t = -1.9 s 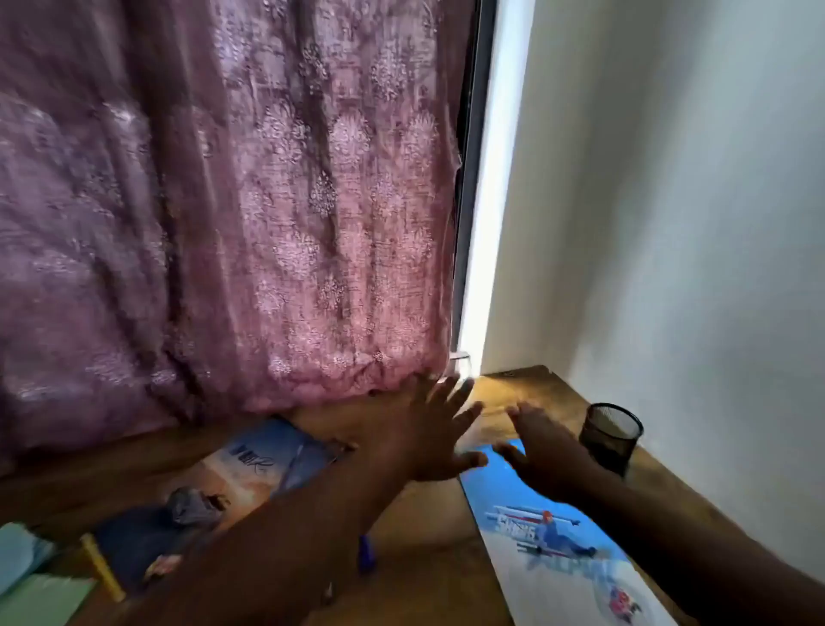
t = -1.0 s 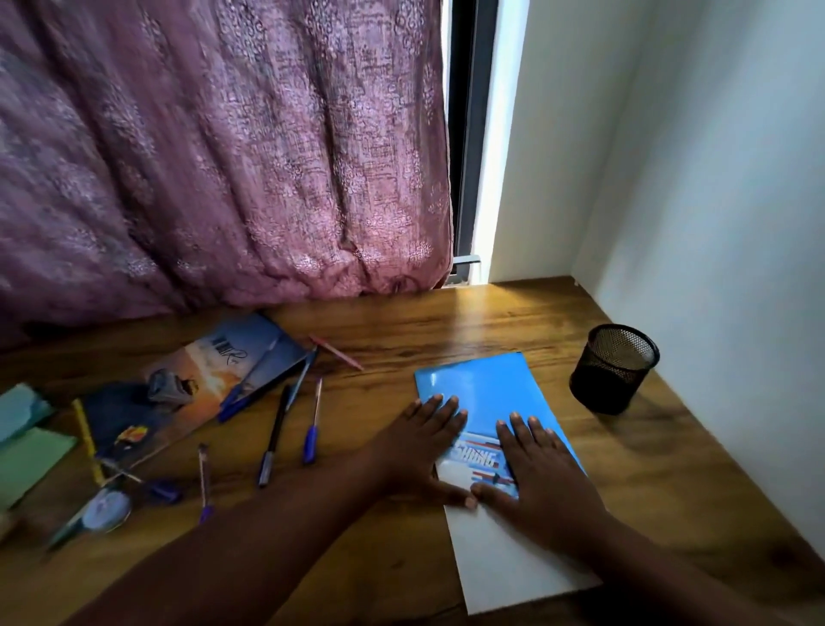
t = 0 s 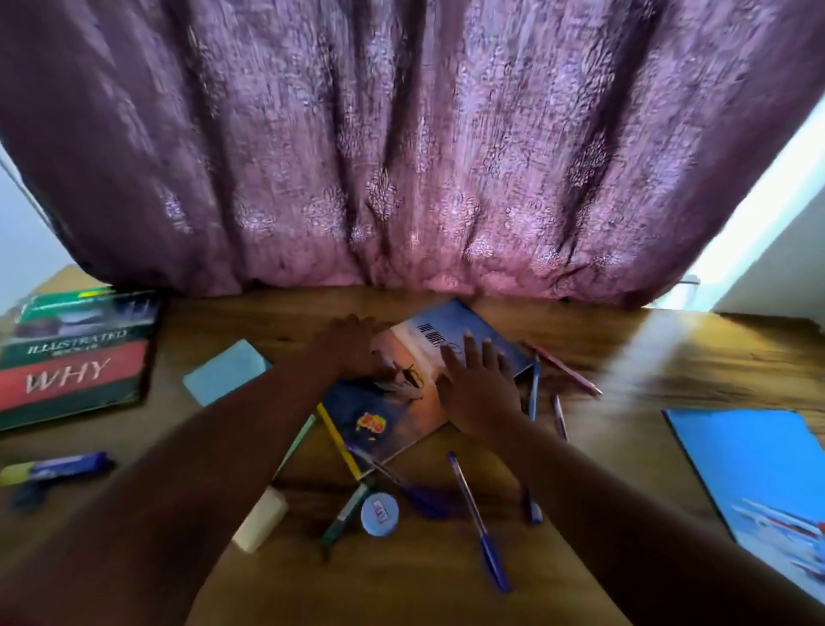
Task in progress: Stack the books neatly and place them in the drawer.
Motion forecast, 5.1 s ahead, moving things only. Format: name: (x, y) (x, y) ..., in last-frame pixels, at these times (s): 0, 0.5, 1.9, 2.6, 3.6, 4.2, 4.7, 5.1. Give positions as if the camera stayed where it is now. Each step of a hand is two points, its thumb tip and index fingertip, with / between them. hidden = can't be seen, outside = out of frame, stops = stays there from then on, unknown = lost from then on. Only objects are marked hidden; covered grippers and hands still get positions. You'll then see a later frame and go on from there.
notebook with sunset cover: (412, 381) (417, 374) (802, 445) outside hidden hidden hidden outside
green and red Book of Why: (75, 358) (75, 358) (75, 358) (75, 358) (75, 358) (72, 353) (83, 335) (296, 309)
left hand: (401, 366)/(381, 324) (400, 356)/(402, 305) (707, 412)/(721, 417) (796, 568)/(763, 567) (183, 376)/(164, 390) (35, 351)/outside outside (226, 323)/(227, 336)
right hand: (439, 373)/(446, 340) (440, 374)/(462, 344) outside/(802, 412) outside (242, 390)/(240, 400) (108, 361)/(108, 363) (120, 332)/(129, 347) (356, 313)/(346, 327)

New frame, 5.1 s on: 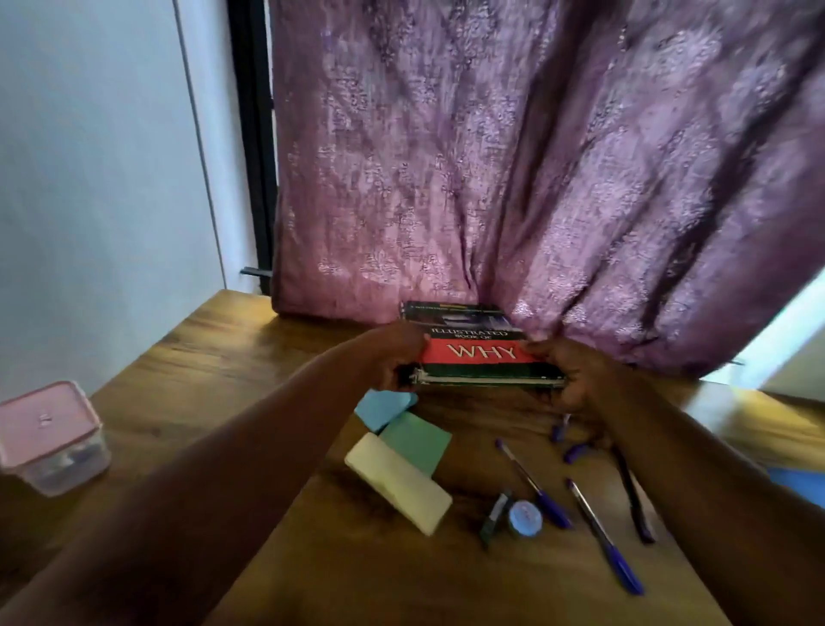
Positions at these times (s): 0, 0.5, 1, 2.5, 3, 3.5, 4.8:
notebook with sunset cover: (799, 485) (799, 485) (799, 485) (799, 485) (799, 485) (799, 485) outside
green and red Book of Why: (474, 345) outside outside outside outside outside outside
left hand: (430, 348)/(443, 357) outside outside outside outside outside outside
right hand: (519, 353)/(513, 362) outside outside outside outside outside outside

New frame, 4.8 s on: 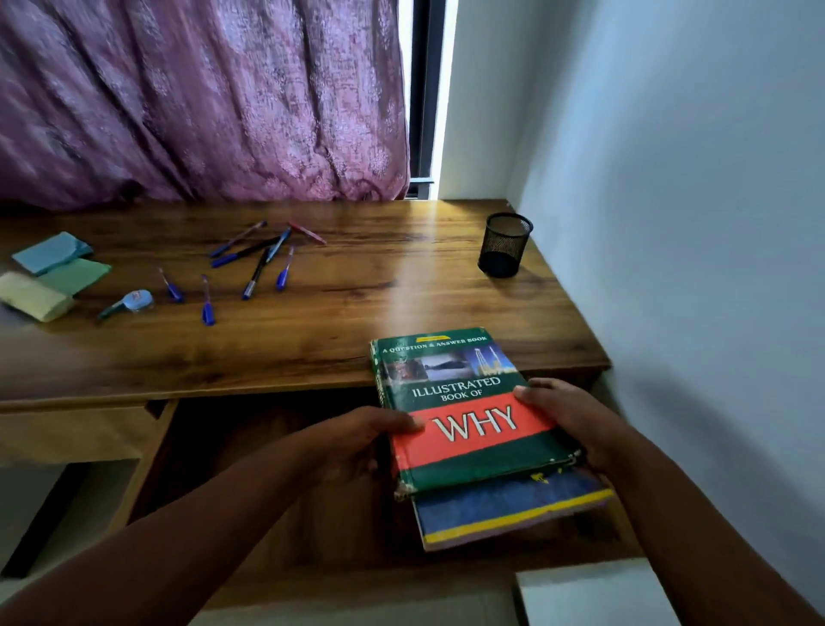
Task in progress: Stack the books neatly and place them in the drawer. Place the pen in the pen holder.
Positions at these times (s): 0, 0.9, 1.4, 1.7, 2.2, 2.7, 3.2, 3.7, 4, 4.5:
notebook with sunset cover: (509, 506) (512, 513) (508, 528) (498, 519) (467, 540) hidden hidden hidden hidden hidden
green and red Book of Why: (464, 407) (486, 437) (488, 450) (488, 441) (497, 454) (497, 454) hidden hidden hidden hidden
wooden desk drawer: (374, 587) (374, 587) (374, 587) (374, 587) (375, 582) (390, 478) (397, 416) (397, 415) (395, 415) hidden
left hand: (421, 428)/(425, 438) (444, 447)/(447, 454) (456, 457)/(456, 464) (456, 447)/(449, 447) (416, 572)/(383, 510) (399, 469)/(365, 401) (386, 399)/(355, 366) (383, 390)/(359, 370) (382, 392)/(366, 377) (275, 329)/(285, 321)
right hand: (513, 393)/(517, 393) (526, 417)/(524, 415) (528, 443)/(531, 431) (520, 446)/(525, 432) (480, 531)/(479, 515) (436, 472)/(461, 390) (430, 394)/(454, 364) (441, 386)/(462, 376) (435, 387)/(454, 373) (338, 324)/(361, 325)

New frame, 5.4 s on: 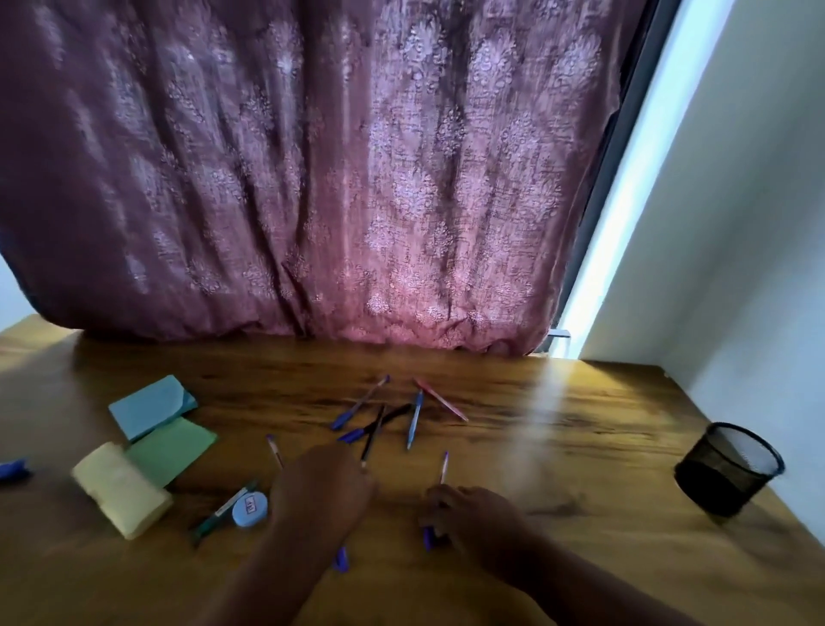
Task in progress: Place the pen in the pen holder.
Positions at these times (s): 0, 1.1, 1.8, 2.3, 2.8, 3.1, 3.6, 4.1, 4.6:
black pen: (370, 441) (729, 434) hidden hidden (755, 419) hidden hidden hidden hidden
clear pen with blue cap: (437, 497) (773, 436) hidden hidden (767, 432) hidden hidden hidden hidden
light blue pen: (414, 419) (414, 419) (423, 401) (438, 399) (726, 355) (756, 424) (743, 443) hidden hidden
pink pen: (441, 400) (441, 400) (450, 400) (502, 384) (822, 383) (813, 430) (760, 461) hidden hidden
left hand: (370, 462)/(354, 479) (750, 419)/(744, 414) (439, 418)/(419, 412) (435, 395)/(426, 389) (727, 340)/(728, 328) (769, 411)/(766, 396) (746, 427)/(725, 413) (462, 379)/(453, 380) (355, 414)/(345, 405)
right hand: (441, 531)/(422, 525) (757, 421)/(750, 396) (480, 403)/(478, 400) (501, 381)/(504, 383) outside (809, 408)/outside (763, 426)/(766, 407) (508, 410)/(497, 413) (357, 444)/(350, 440)

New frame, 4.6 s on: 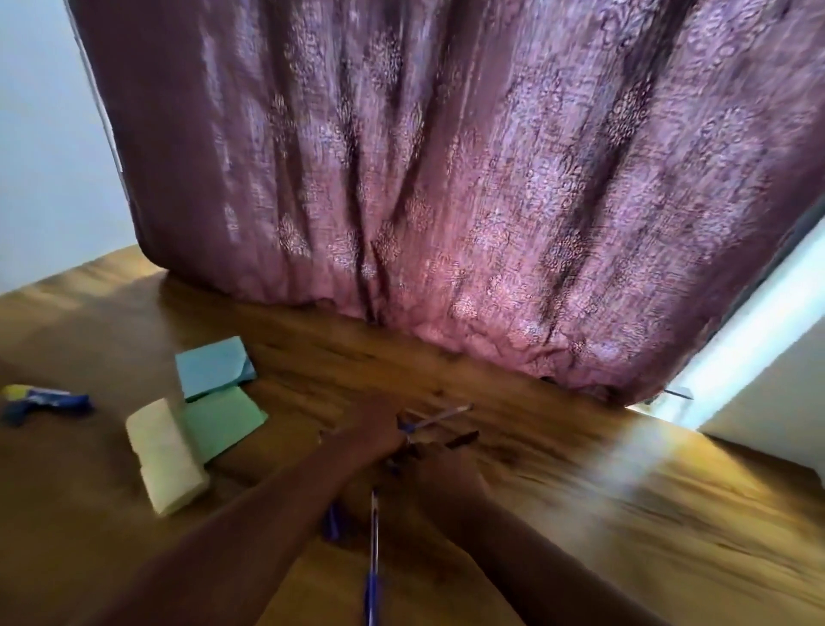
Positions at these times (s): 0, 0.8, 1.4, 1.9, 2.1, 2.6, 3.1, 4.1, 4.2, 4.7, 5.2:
grey-barrelled pen with blue cap: (432, 419) outside outside hidden hidden hidden hidden hidden hidden hidden hidden
black pen with blue cap: (445, 445) outside outside hidden hidden hidden hidden hidden hidden hidden hidden
clear pen with blue cap: (331, 514) (331, 514) (331, 514) (331, 514) (331, 514) (331, 506) (600, 456) outside outside hidden hidden
clear pen with blue cap: (373, 558) (373, 558) (373, 558) (373, 558) (373, 558) (388, 555) (705, 577) outside outside hidden hidden
left hand: (413, 432)/(403, 418) outside outside (757, 504)/(730, 502) (489, 480)/(497, 466) (312, 494)/(334, 489) (611, 450)/(623, 445) outside outside (785, 577)/(760, 554) (189, 623)/(189, 604)
right hand: (410, 474)/(402, 465) outside outside outside/(822, 500) (562, 582)/(525, 569) (400, 604)/(384, 596) (697, 555)/(720, 541) outside outside outside/(807, 536) outside/(246, 613)

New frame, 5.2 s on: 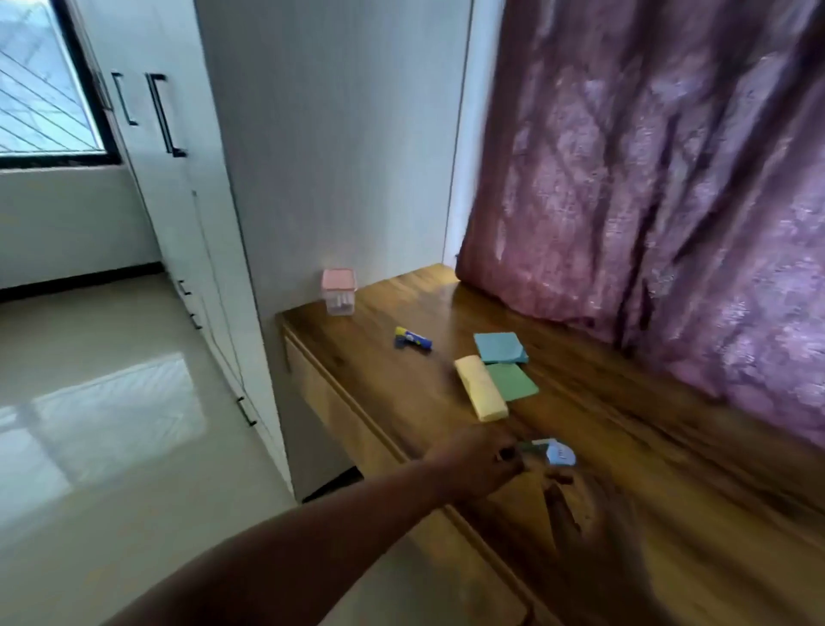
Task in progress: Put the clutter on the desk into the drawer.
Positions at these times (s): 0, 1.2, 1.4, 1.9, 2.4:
left hand: (526, 458)/(513, 457) (353, 397)/(371, 367) (330, 416)/(353, 383) (297, 377)/(304, 402) (294, 381)/(326, 416)
right hand: (545, 480)/(549, 475) (379, 406)/(393, 388) (375, 416)/(401, 406) (336, 516)/(368, 480) (376, 522)/(378, 516)

